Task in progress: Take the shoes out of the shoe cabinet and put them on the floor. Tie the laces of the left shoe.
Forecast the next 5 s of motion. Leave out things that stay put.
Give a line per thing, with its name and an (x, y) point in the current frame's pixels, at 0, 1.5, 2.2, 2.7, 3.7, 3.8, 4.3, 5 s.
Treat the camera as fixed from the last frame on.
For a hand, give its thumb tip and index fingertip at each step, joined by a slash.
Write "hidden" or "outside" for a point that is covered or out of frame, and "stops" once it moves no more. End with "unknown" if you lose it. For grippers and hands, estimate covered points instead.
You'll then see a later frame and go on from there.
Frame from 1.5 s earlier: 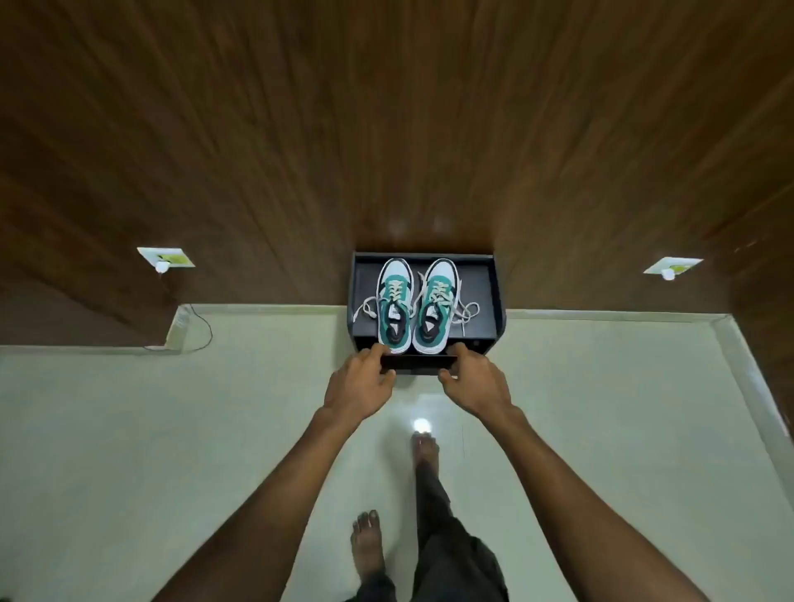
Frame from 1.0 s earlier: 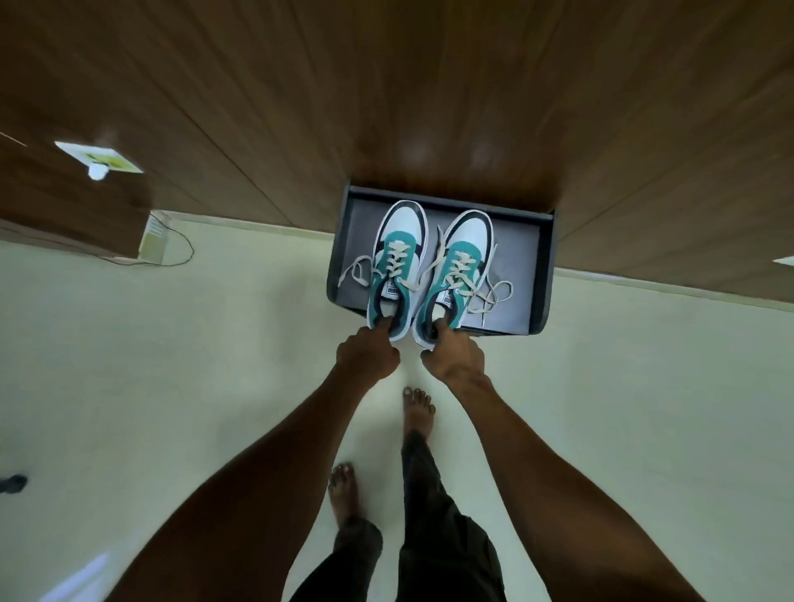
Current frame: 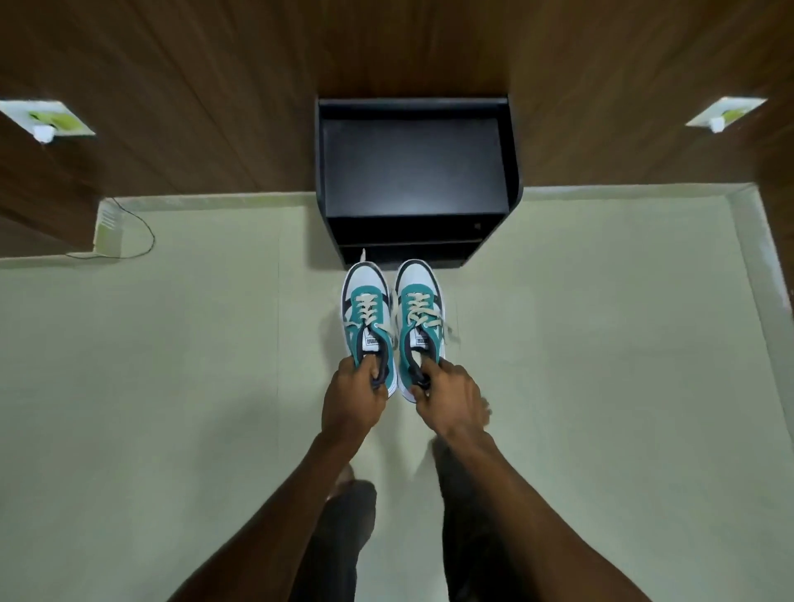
teal and white sneaker: (367, 325) (398, 341) (400, 342) (402, 351) (398, 337) stops
teal and white sneaker: (421, 326) (424, 349) stops
left hand: (390, 385)/(373, 365) (392, 333)/(387, 342) (394, 330)/(395, 331) (403, 322)/(409, 318) (386, 321)/(391, 318) (385, 319)/(392, 318) (401, 315)/(413, 321) (407, 330)/(407, 321)
right hand: (412, 385)/(420, 369) (415, 357)/(430, 355) (408, 327)/(409, 332) (415, 320)/(411, 320) (416, 320)/(414, 313) (419, 317)/(415, 309) (401, 319)/(394, 325) (409, 309)/(406, 309)

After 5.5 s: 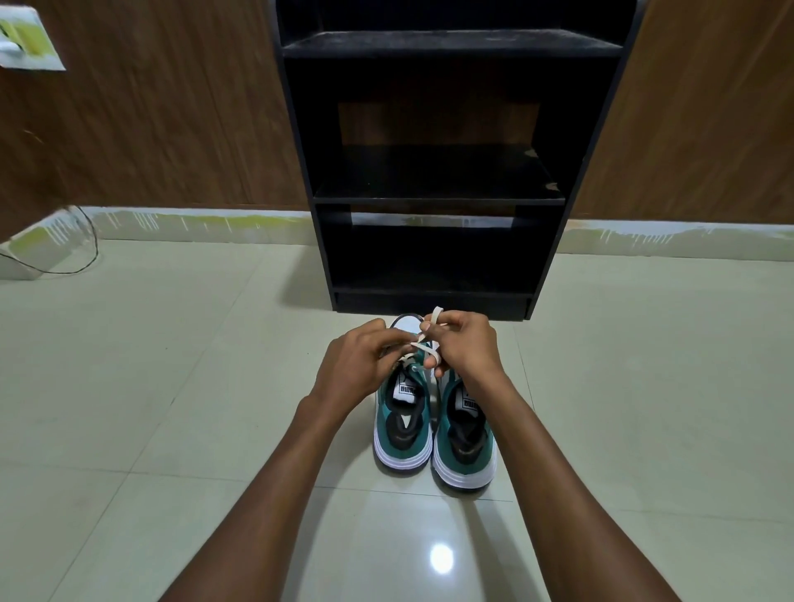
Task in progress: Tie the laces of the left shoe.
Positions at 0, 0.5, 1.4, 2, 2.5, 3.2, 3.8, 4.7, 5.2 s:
teal and white sneaker: (404, 395) (404, 395) (404, 394) (405, 392) (404, 392) (391, 399) (377, 404) (373, 413) (372, 415)
left hand: (407, 345)/(409, 335) (393, 347)/(396, 354) (402, 337)/(404, 343) (372, 354)/(372, 358) (381, 364)/(389, 354) (356, 323)/(366, 344) (349, 320)/(368, 332) (352, 325)/(365, 337) (356, 331)/(347, 353)
right hand: (426, 323)/(430, 323) (394, 365)/(409, 355) (420, 341)/(446, 318) (429, 342)/(436, 346) (427, 364)/(433, 368) (410, 340)/(389, 357) (408, 353)/(396, 372) (417, 376)/(410, 401) (418, 342)/(400, 357)

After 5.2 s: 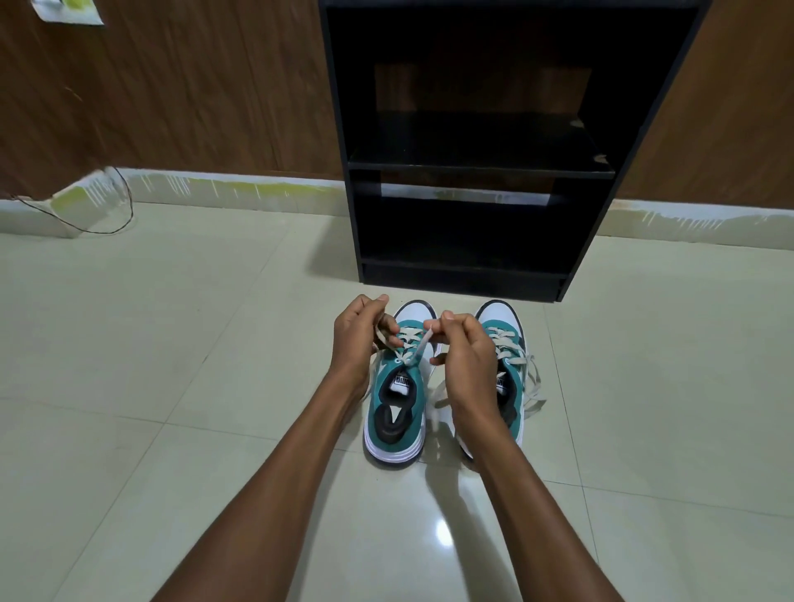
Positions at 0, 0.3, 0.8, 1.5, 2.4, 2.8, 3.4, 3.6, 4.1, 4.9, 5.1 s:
left hand: (386, 300)/(377, 321) (389, 292)/(398, 306) (405, 315)/(397, 308) (412, 326)/(401, 325) (407, 323)/(394, 328) (396, 339)/(398, 334) (378, 317)/(372, 338) (370, 302)/(365, 336) (371, 312)/(379, 306) (377, 298)/(390, 307) (379, 297)/(400, 295)
right hand: (451, 313)/(432, 327) (434, 293)/(420, 301) (418, 318)/(418, 310) (421, 318)/(410, 325) (403, 338)/(414, 324) (406, 333)/(407, 321) (431, 331)/(431, 343) (440, 316)/(432, 343) (441, 353)/(429, 371) (436, 351)/(423, 359) (430, 355)/(420, 367)

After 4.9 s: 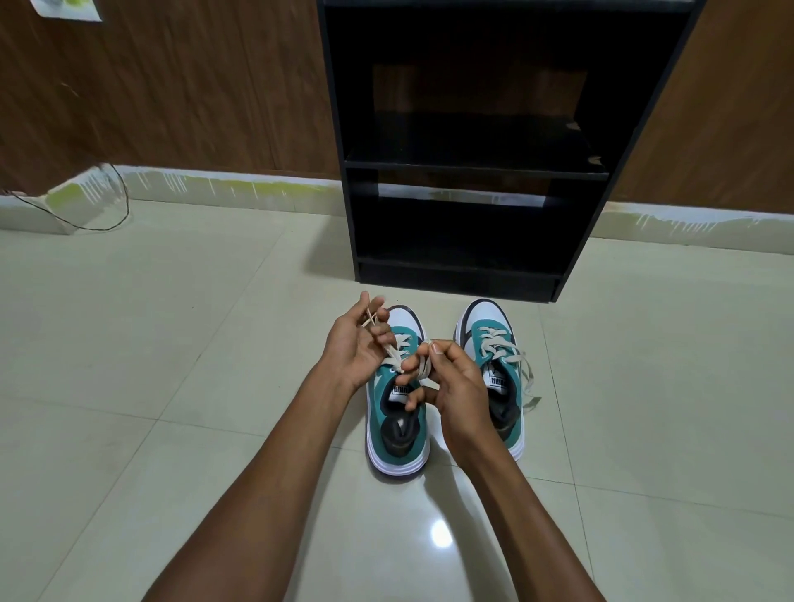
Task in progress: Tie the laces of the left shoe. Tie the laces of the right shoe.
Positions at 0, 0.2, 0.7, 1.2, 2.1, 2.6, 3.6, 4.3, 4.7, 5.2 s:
teal and white sneaker: (397, 391) (396, 392) (390, 391) (389, 392) (392, 382) (380, 355) stops
teal and white sneaker: (493, 379) (493, 379) (493, 379) (493, 379) (493, 379) (487, 383) (499, 383) (511, 387) stops
left hand: (373, 297)/(385, 305) (375, 295)/(396, 294) (379, 305)/(390, 302) (380, 305)/(392, 306) (354, 306)/(354, 318) (440, 299)/(432, 306) (489, 303)/(500, 284) (527, 293)/(528, 275) (515, 296)/(509, 298) (518, 334)/(521, 310)
right hand: (431, 349)/(418, 357) (425, 353)/(415, 365) (402, 368)/(402, 389) (403, 374)/(400, 397) (383, 398)/(419, 392) (462, 345)/(467, 336) (547, 320)/(544, 314) (527, 300)/(504, 311) (520, 292)/(506, 302) (534, 293)/(525, 312)

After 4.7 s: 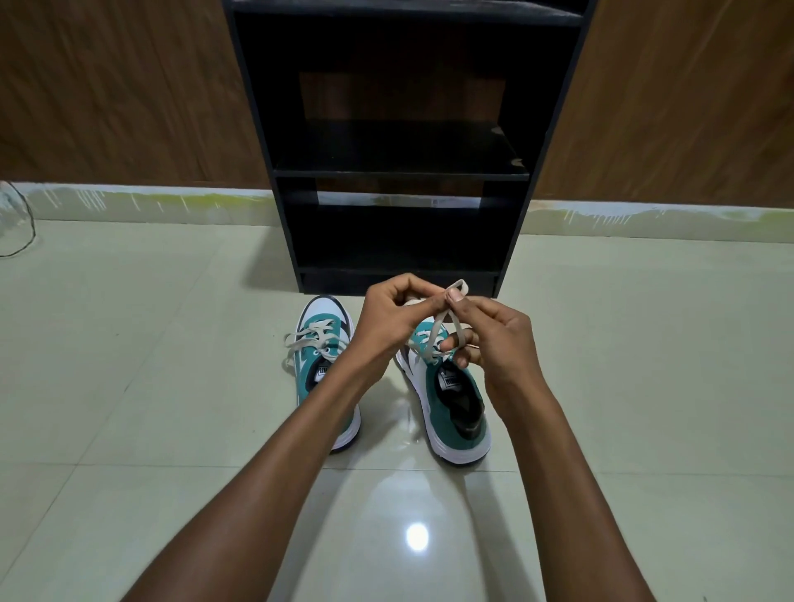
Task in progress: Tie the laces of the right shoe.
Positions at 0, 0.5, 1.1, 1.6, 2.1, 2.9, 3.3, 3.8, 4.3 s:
left hand: (449, 296)/(444, 298) (454, 333)/(456, 309) (437, 317)/(433, 323) (426, 311)/(431, 315) (416, 306)/(420, 312) (410, 351)/(413, 340) (422, 349)/(423, 344) (399, 337)/(411, 350) (400, 300)/(428, 304)
right hand: (452, 292)/(440, 303) (467, 291)/(461, 311) (449, 330)/(455, 325) (515, 292)/(505, 303) (469, 319)/(474, 329) (486, 366)/(482, 364) (471, 362)/(469, 357) (499, 349)/(486, 364) (485, 325)/(470, 337)

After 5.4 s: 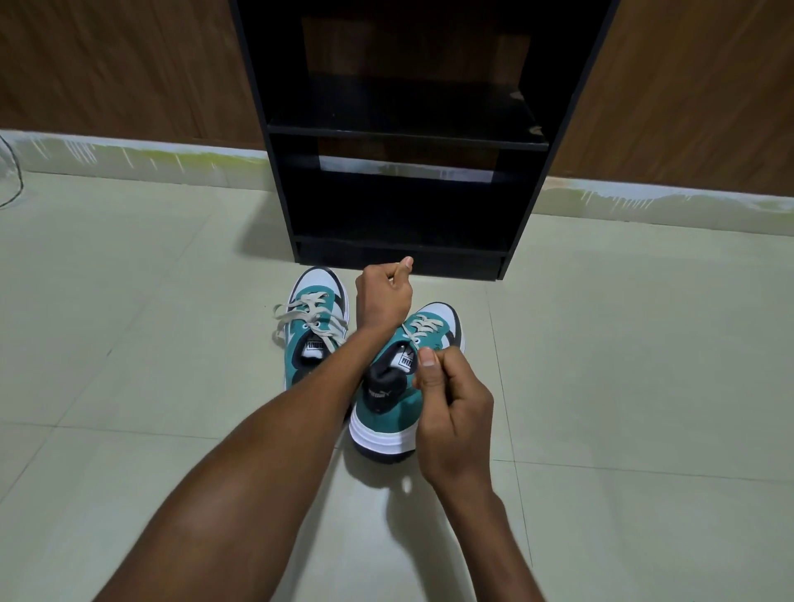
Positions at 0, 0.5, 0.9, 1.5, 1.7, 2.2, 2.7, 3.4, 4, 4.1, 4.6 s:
teal and white sneaker: (402, 379) (408, 380) (425, 390) (429, 392) (430, 393) (431, 393) (431, 392) (434, 394) stops
left hand: (405, 257)/(395, 296) (409, 264)/(410, 298) (403, 287)/(408, 310) (432, 308)/(437, 306) (437, 314)/(423, 321) (448, 327)/(441, 324) (451, 346)/(431, 315) (444, 353)/(422, 345) (444, 336)/(414, 331) (445, 335)/(416, 331) (405, 301)/(396, 322)
right hand: (430, 352)/(425, 386) (454, 349)/(453, 388) (498, 324)/(479, 349) (470, 314)/(449, 304) (457, 319)/(457, 307) (457, 320)/(461, 314) (460, 337)/(439, 327) (456, 319)/(451, 328) (438, 376)/(447, 349) (430, 373)/(442, 348) (498, 374)/(494, 380)

